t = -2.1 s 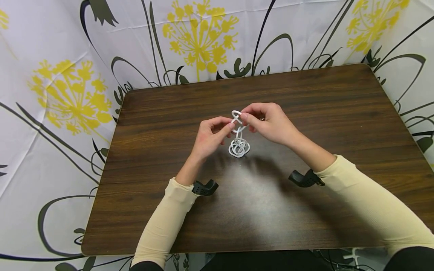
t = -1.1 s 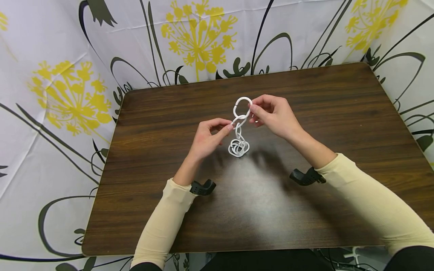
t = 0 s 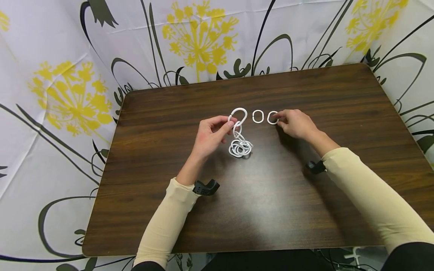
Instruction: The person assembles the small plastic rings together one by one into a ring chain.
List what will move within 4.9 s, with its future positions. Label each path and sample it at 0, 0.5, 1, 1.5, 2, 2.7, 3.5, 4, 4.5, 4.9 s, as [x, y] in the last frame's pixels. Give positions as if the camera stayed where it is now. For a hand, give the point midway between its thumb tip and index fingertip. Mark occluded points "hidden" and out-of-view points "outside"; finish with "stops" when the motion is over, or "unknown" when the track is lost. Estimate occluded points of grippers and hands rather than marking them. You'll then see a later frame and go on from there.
white plastic ring: [238, 117] [238, 118] [239, 117] [238, 117] [239, 118] [238, 122] [238, 126] [240, 124] [238, 125] [236, 128]
white plastic ring: [273, 117] [277, 122] [280, 122] [269, 102] [248, 106] [237, 116] [236, 119] [242, 110] [240, 110] [237, 112]
right hand: [266, 120] [265, 127] [270, 126] [261, 106] [243, 108] [230, 117] [230, 118] [235, 111] stops

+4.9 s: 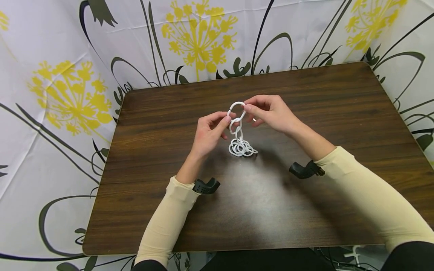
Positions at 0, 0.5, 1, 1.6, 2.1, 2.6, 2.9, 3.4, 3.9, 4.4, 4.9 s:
white plastic ring chain: [241, 143] [241, 143] [240, 144] [240, 144] [240, 144] [240, 143] [240, 143] [241, 141] [247, 141] [256, 139] [254, 137]
white plastic ring: [236, 126] [235, 128] [234, 128] [234, 129] [234, 128] [236, 129] [237, 129] [241, 132] [257, 130] [272, 130] [279, 129]
white plastic ring: [237, 111] [237, 113] [236, 114] [236, 114] [237, 116] [236, 119] [238, 119] [243, 120] [260, 120] [276, 121] [290, 124]
white plastic ring: hidden [257, 115] [264, 119] [254, 98] [234, 108] [233, 111] [235, 108] [240, 108] [259, 110] [277, 111] [297, 113]
left hand: [225, 118] [225, 119] [224, 120] [224, 119] [223, 120] [225, 120] [225, 121] [226, 128] [223, 153] [227, 150] [212, 151]
right hand: [236, 109] [252, 116] [257, 125] [246, 104] [230, 108] [227, 114] [229, 110] [236, 105] [255, 108] [271, 109] [288, 110]

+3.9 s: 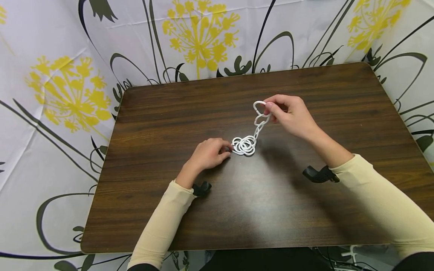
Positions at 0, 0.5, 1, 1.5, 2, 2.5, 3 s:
white plastic ring chain: [248, 140] [256, 139] [254, 136] [257, 138] [259, 140] [258, 140] [254, 139]
white plastic ring: [258, 129] [273, 130] [279, 128] [282, 131] [284, 135] [285, 135] [289, 132]
white plastic ring: [262, 119] [278, 121] [291, 123] [296, 128] [297, 132] [298, 131] [303, 129]
white plastic ring: [260, 108] [278, 110] [298, 113] [308, 122] [307, 126] [309, 125] [312, 125]
left hand: [223, 151] [227, 149] [212, 150] [205, 152] [211, 144] [204, 147] [191, 151]
right hand: [256, 107] [272, 108] [289, 110] [300, 118] [299, 122] [300, 122] [305, 122]

